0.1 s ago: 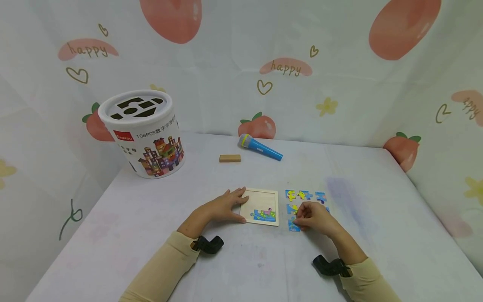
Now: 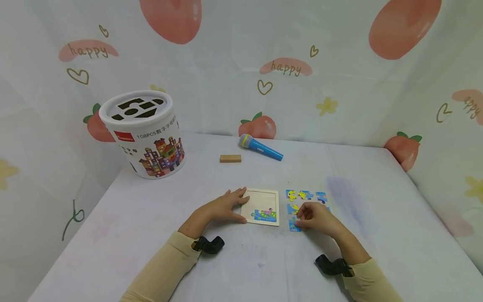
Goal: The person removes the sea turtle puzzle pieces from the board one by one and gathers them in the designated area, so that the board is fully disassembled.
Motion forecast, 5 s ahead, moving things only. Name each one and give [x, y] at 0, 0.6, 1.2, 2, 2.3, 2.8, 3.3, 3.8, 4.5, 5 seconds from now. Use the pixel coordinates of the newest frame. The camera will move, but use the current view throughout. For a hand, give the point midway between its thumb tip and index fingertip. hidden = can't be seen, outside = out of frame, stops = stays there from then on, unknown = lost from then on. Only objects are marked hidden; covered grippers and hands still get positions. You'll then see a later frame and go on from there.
right hand: [295, 224] [296, 228] [296, 223] [275, 210] [267, 208] [260, 213] [260, 217] [261, 216] [262, 213] [266, 210]

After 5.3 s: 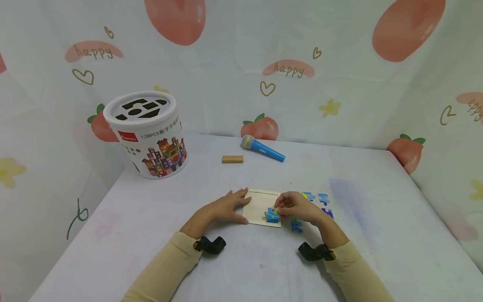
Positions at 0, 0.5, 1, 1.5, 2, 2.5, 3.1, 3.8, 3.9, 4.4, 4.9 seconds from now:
blue and green edge puzzle piece: [272, 216] [288, 218] [299, 222] [309, 225] stops
right hand: [274, 211] [290, 216] [301, 221] [311, 223] [316, 225] [316, 226] [316, 228] [316, 230] [316, 229] [312, 218] [292, 214]

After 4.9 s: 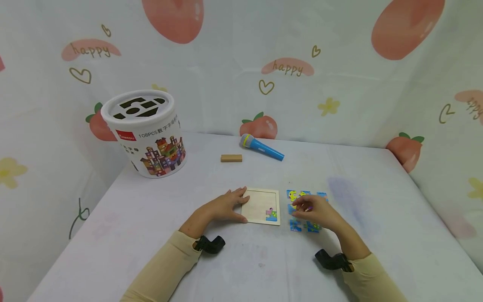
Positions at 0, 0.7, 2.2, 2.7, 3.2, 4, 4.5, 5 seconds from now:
pink, green and blue corner puzzle piece: [271, 215] [271, 215] [271, 216] [271, 215] [270, 215] [287, 218] [301, 218] [317, 219]
right hand: [291, 213] [268, 213] [268, 215] [269, 212] [269, 211] [286, 214] [301, 214] [315, 216]

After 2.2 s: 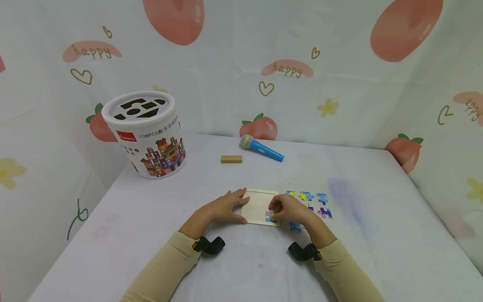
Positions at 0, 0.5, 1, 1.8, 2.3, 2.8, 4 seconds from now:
pink, green and blue corner puzzle piece: [271, 216] [271, 216] [270, 215] [287, 219] [301, 219] [316, 220] [330, 227]
right hand: [268, 216] [269, 213] [269, 212] [286, 214] [301, 215] [315, 216] [330, 223]

